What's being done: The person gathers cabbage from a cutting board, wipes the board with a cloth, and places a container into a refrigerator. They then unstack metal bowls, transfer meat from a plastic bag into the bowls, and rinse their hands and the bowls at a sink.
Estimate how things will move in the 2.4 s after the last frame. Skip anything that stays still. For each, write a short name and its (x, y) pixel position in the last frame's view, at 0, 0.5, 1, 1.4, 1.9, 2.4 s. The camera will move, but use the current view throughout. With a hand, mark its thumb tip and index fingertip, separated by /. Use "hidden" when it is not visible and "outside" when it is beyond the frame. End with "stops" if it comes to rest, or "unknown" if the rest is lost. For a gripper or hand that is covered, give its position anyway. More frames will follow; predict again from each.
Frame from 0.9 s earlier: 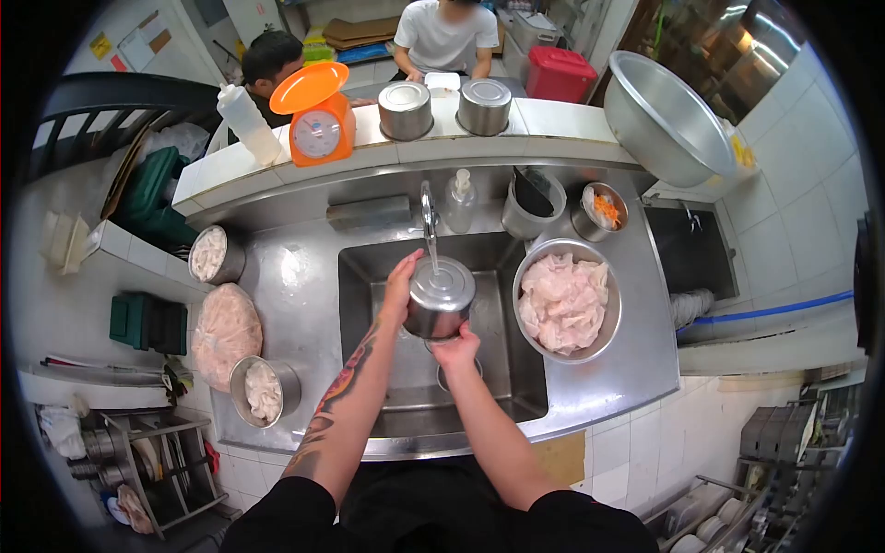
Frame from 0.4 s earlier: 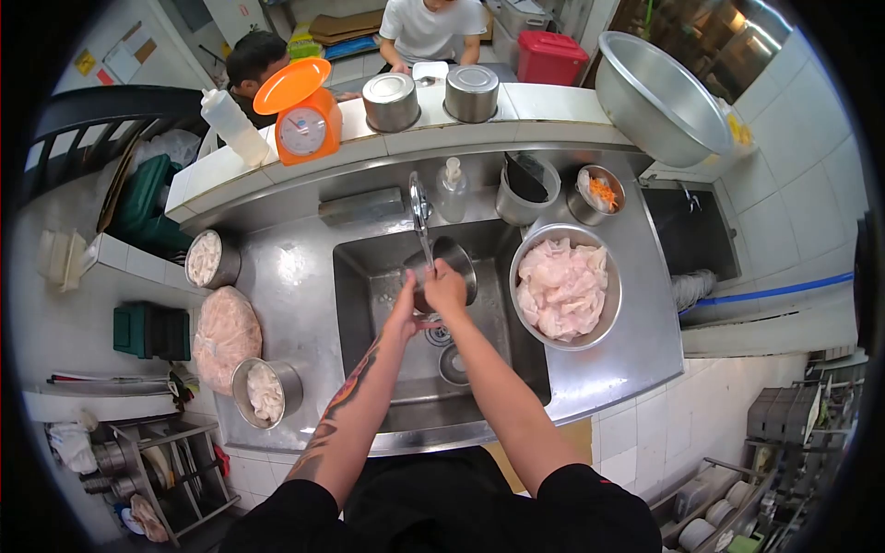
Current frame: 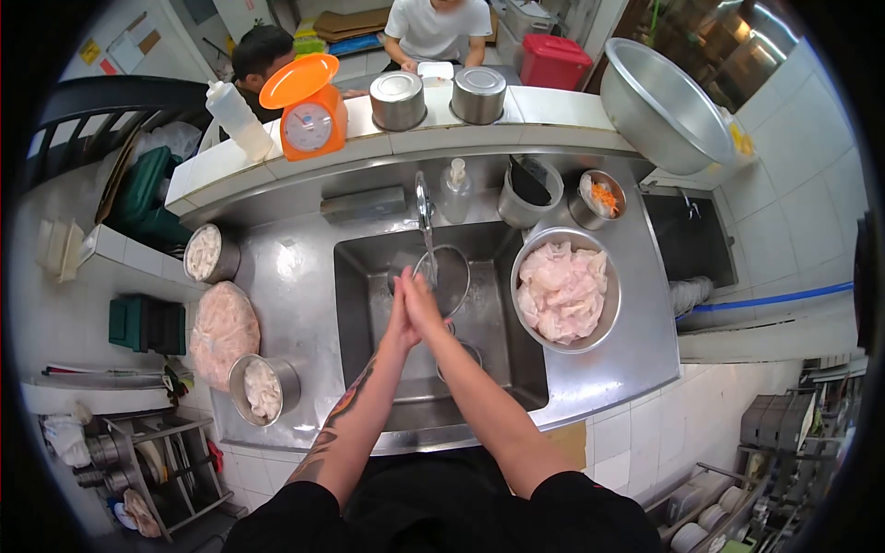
empty stainless steel pot: (430, 281) (426, 285) (454, 348) (436, 353) (399, 382) (256, 430)
small steel pot of pale meat: (264, 390) (264, 390) (264, 390) (264, 390) (258, 357) (240, 345)
left hand: (396, 274)/(414, 279) (395, 279)/(403, 284) (402, 368)/(390, 339) (306, 410)/(306, 404) (257, 374)/(254, 375) (205, 398)/(210, 389)
right hand: (407, 277)/(410, 278) (435, 291)/(427, 295) (478, 330)/(461, 325) (465, 325)/(456, 326) (404, 364)/(411, 366) (278, 452)/(275, 454)

